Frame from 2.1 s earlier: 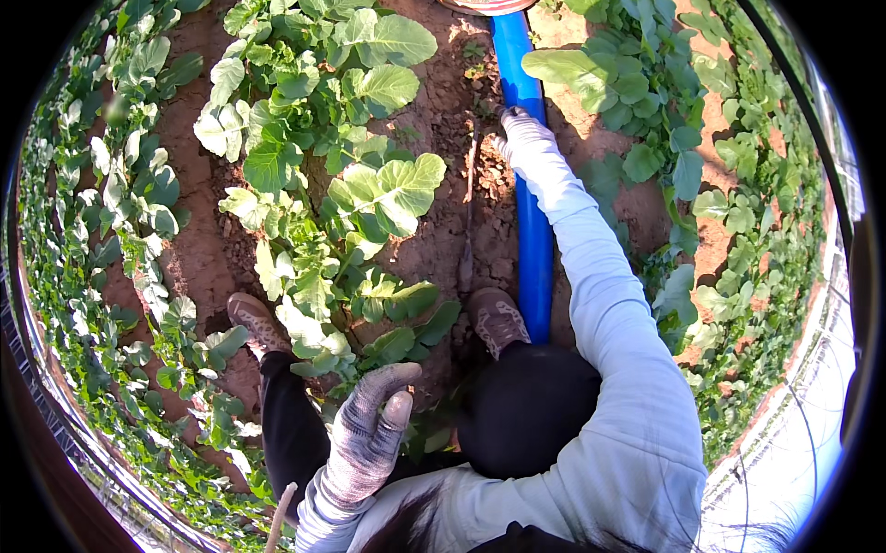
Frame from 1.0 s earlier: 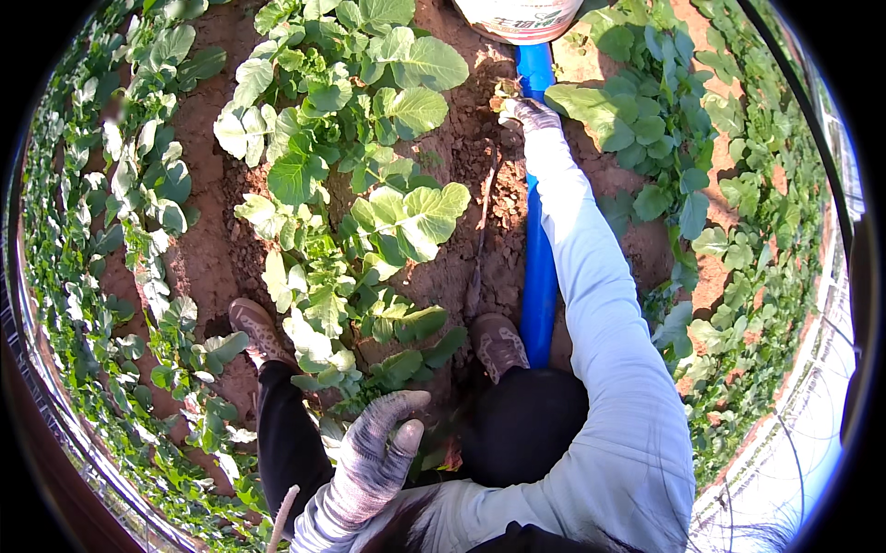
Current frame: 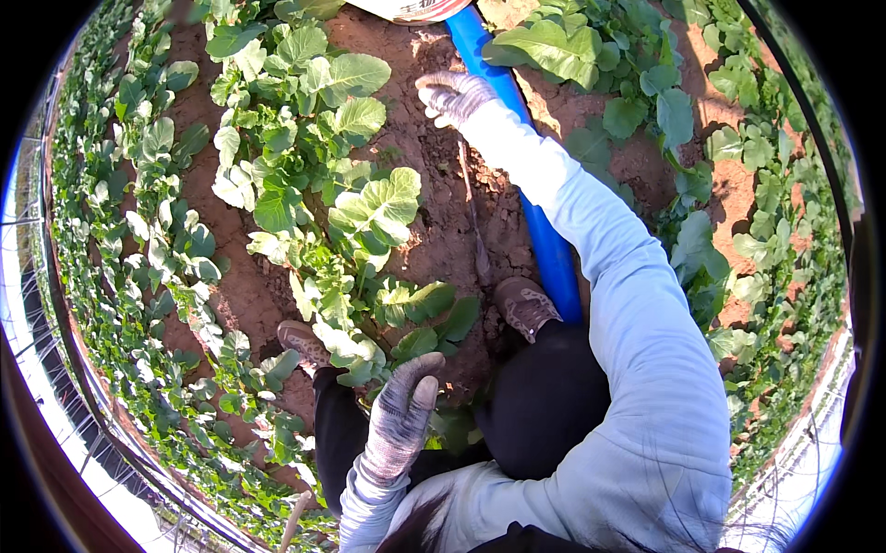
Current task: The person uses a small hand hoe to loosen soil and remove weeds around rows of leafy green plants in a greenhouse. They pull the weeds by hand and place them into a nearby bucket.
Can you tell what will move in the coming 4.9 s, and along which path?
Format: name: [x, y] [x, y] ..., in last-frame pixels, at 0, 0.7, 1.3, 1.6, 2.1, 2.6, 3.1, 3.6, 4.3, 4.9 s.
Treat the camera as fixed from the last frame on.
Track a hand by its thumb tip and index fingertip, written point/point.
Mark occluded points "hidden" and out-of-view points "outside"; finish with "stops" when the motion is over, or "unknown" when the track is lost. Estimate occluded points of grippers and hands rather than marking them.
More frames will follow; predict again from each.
small bunch of weeds: hidden hidden hidden hidden hidden hidden hidden [344, 180] [389, 147] [422, 125]
left hand: [433, 381]/[435, 361] [428, 206]/[411, 191] [354, 234]/[295, 218] [333, 244]/[280, 227] [316, 250]/[270, 234] [321, 249]/[271, 233] [320, 250]/[272, 236] [311, 257]/[264, 244] [411, 177]/[402, 151] [352, 152]/[308, 114]
right hand: [419, 92]/[416, 86] [397, 169]/[399, 150] [380, 166]/[384, 152] [381, 165]/[383, 156] [379, 158]/[381, 148] [354, 156]/[353, 154] [324, 163]/[321, 149] [354, 201]/[348, 193] [365, 183]/[354, 182] [406, 129]/[412, 127]

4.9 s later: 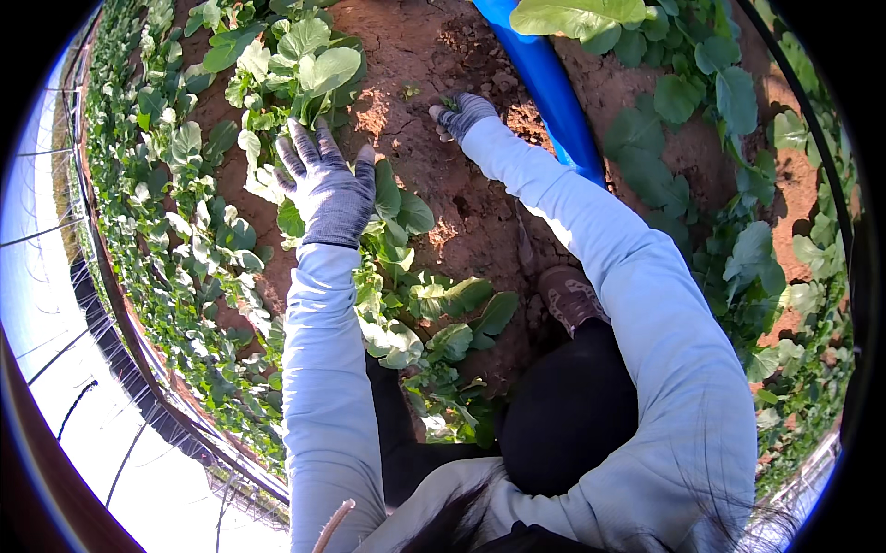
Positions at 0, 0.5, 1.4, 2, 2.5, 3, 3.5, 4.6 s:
small metal hand hoe: [521, 221] [521, 221] [521, 221] [527, 195] [544, 205] [546, 221] [534, 232] [534, 274]
small bunch of weeds: [448, 105] [404, 92] hidden hidden hidden hidden hidden hidden
left hand: [368, 150]/[317, 118] [348, 190]/[312, 160] [434, 408]/[419, 381] [438, 432]/[422, 406] [431, 413]/[414, 392] [433, 393]/[417, 371] [408, 390]/[390, 365] [402, 376]/[383, 349]
right hand: [431, 112]/[438, 108] [401, 95]/[414, 85] [381, 42]/[380, 16] [539, 206]/[542, 190] [569, 225]/[580, 225] [588, 247]/[592, 237] [594, 216]/[596, 197] [579, 231]/[578, 235]

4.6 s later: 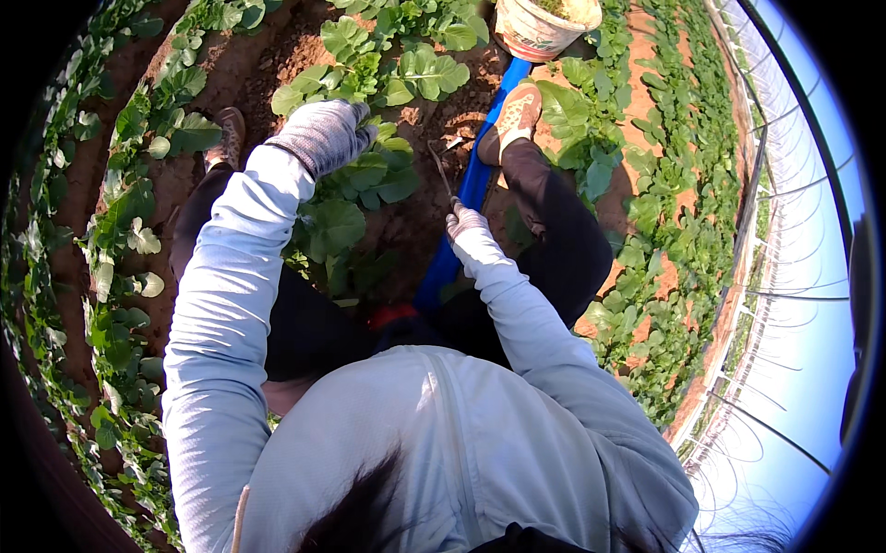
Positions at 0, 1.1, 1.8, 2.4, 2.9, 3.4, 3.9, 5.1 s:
small metal hand hoe: [444, 180] [452, 191] [477, 163] [486, 167] [467, 207] [472, 187] [482, 140] [302, 45]
right hand: [462, 195]/[459, 198] [455, 213]/[459, 224] [480, 202]/[486, 189] [477, 208]/[486, 201] [477, 237]/[479, 226] [480, 218]/[481, 210] [481, 179]/[484, 170] [409, 145]/[367, 123]

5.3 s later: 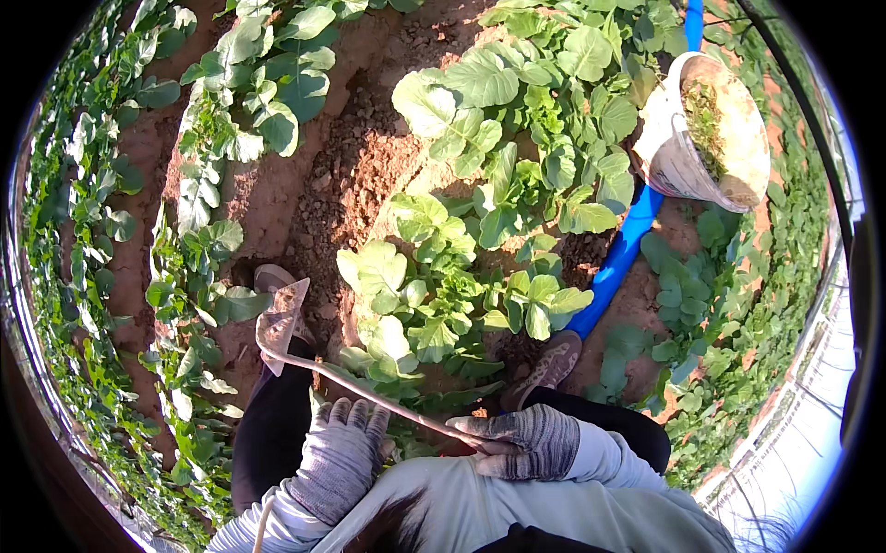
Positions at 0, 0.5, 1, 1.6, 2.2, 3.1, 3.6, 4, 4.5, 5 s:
small metal hand hoe: [363, 391] [317, 294] [290, 337] [88, 382] [826, 175] outside outside outside outside hidden
white plastic bucket: [703, 134] [703, 134] [703, 134] [703, 134] [695, 131] [753, 41] [717, 35] hidden hidden hidden
red plastic stool: [460, 526] [460, 526] [460, 526] [460, 526] [460, 526] [460, 526] [460, 526] [460, 526] [542, 419] [502, 338]
left hand: [391, 445]/[380, 405] [387, 410]/[389, 361] [354, 426]/[372, 398] [111, 431]/[135, 439] unknown
right hand: [485, 473]/[457, 425] [446, 431]/[412, 378] [359, 470]/[344, 426] [278, 534]/[282, 478] [653, 212]/[636, 229] [764, 97]/[755, 99] [722, 42]/[713, 42] [699, 94]/[681, 109] [620, 318]/[599, 338] [586, 258]/[575, 263]

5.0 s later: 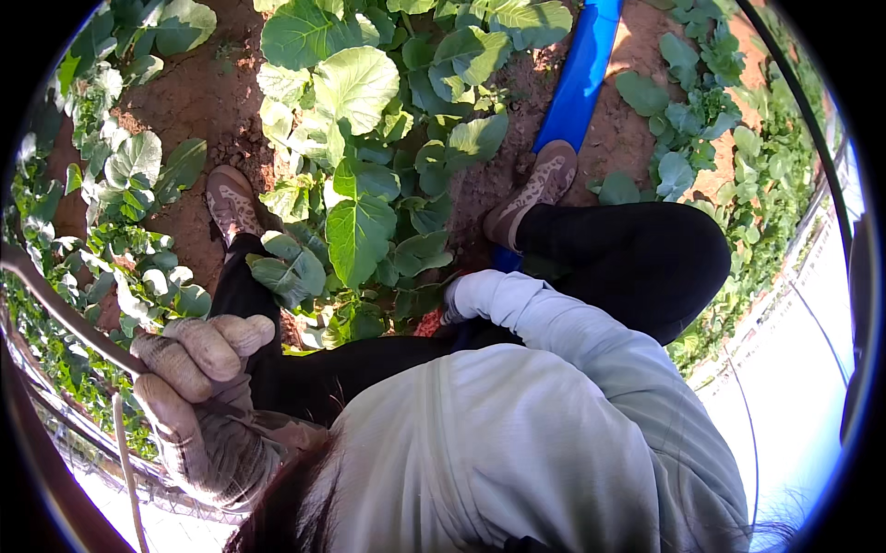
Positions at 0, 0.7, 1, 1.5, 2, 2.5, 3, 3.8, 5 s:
small metal hand hoe: [97, 339] [300, 287] [366, 286] [451, 336] [349, 302] [364, 296] [372, 303] [382, 296] [391, 278]
left hand: [139, 393]/[195, 392] [294, 289]/[317, 270] [394, 300]/[400, 275] [462, 358]/[466, 334] [359, 316]/[377, 295] [374, 322]/[388, 299] [384, 331]/[397, 304] [397, 316]/[411, 302] [402, 302]/[417, 292]
right hand: [441, 323]/[443, 312] [431, 304]/[410, 305] [423, 349]/[407, 322] [472, 389]/[460, 354] [731, 248]/[728, 227] [587, 178]/[588, 166] [574, 236]/[570, 215] [566, 209]/[564, 203] [529, 217]/[526, 214]

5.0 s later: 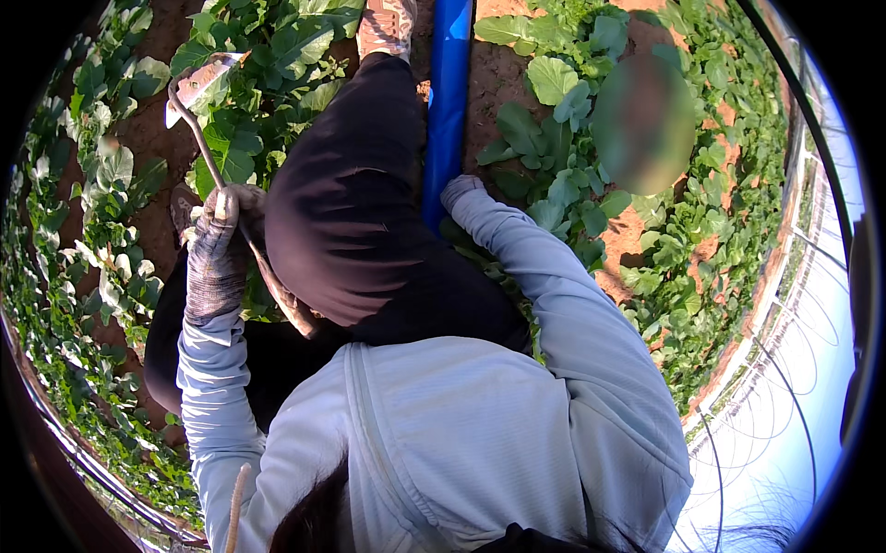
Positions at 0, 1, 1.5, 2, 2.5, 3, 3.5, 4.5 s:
right hand: [454, 197]/[453, 197] [489, 110]/[489, 95] [482, 105]/[488, 100] [508, 86]/[512, 74] [492, 71]/[495, 73] outside [411, 182]/[410, 178] [418, 158]/[416, 145]

